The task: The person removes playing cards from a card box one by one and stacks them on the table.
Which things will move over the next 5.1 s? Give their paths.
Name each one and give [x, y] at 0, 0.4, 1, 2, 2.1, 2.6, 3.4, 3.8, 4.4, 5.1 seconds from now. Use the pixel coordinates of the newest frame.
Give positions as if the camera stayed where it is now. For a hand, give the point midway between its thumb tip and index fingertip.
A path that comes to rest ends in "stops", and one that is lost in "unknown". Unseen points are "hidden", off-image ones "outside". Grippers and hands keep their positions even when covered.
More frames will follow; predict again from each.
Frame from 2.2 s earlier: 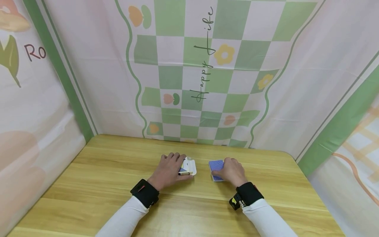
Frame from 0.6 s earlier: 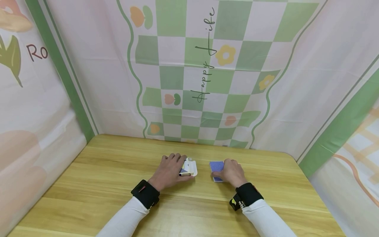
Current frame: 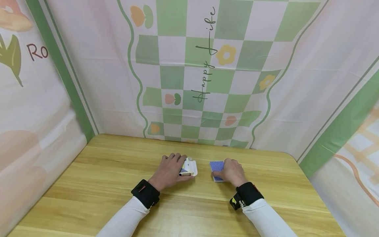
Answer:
blue-backed playing card: hidden hidden hidden hidden [196, 168] [199, 169] [200, 169] [200, 170] [202, 170] [210, 169]
right hand: [226, 172] [225, 170] [203, 166] [202, 169] [202, 169] [208, 168] [210, 162] [205, 172] [207, 175] [218, 172]

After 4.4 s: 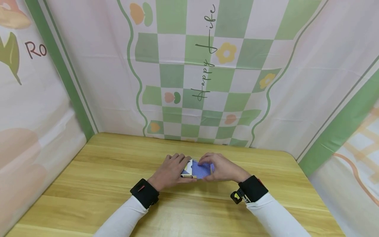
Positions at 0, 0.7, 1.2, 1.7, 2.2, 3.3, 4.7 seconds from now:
blue-backed playing card: [201, 169] [209, 169] [217, 163] [217, 166] [216, 166] [216, 167] hidden
right hand: [207, 174] [217, 171] [225, 166] [225, 170] [224, 171] [223, 172] [204, 169]

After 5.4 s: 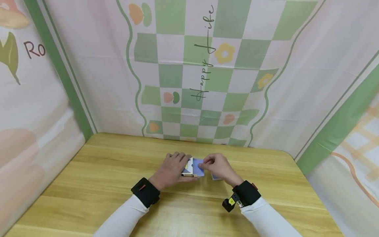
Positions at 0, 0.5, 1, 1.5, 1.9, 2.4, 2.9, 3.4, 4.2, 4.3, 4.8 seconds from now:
blue-backed playing card: [198, 167] [199, 166] [199, 166] [199, 167] [200, 167] [201, 169] [203, 169] [212, 159] [212, 165] stops
right hand: [207, 166] [210, 166] [207, 162] [203, 172] [205, 172] [207, 174] [214, 172] [222, 162] [223, 171] stops

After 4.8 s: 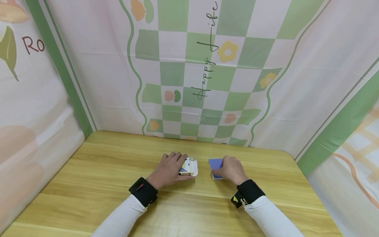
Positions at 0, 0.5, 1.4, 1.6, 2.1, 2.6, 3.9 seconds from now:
blue-backed playing card: [216, 165] [216, 165] [216, 166] [218, 173] stops
right hand: [224, 171] [223, 171] [223, 171] [222, 168] [205, 165] [203, 167] [212, 165]

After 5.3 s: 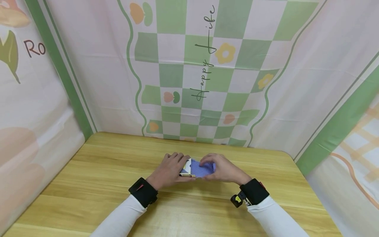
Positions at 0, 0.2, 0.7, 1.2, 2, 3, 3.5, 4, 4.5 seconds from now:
blue-backed playing card: [201, 169] [204, 169] [214, 160] [216, 164] [214, 166] [213, 166] [214, 173] stops
right hand: [207, 173] [210, 173] [220, 165] [223, 169] [222, 170] [222, 171] [219, 164] [204, 165] [202, 169]

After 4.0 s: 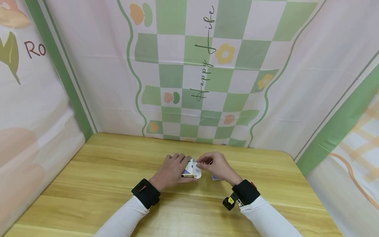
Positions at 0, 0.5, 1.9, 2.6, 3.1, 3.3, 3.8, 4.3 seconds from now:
blue-backed playing card: hidden hidden [199, 169] [200, 169] [201, 170] [202, 170] [209, 165] [213, 161]
right hand: [204, 165] [203, 169] [212, 168] [204, 172] [204, 174] [207, 174] [215, 169] [220, 164]

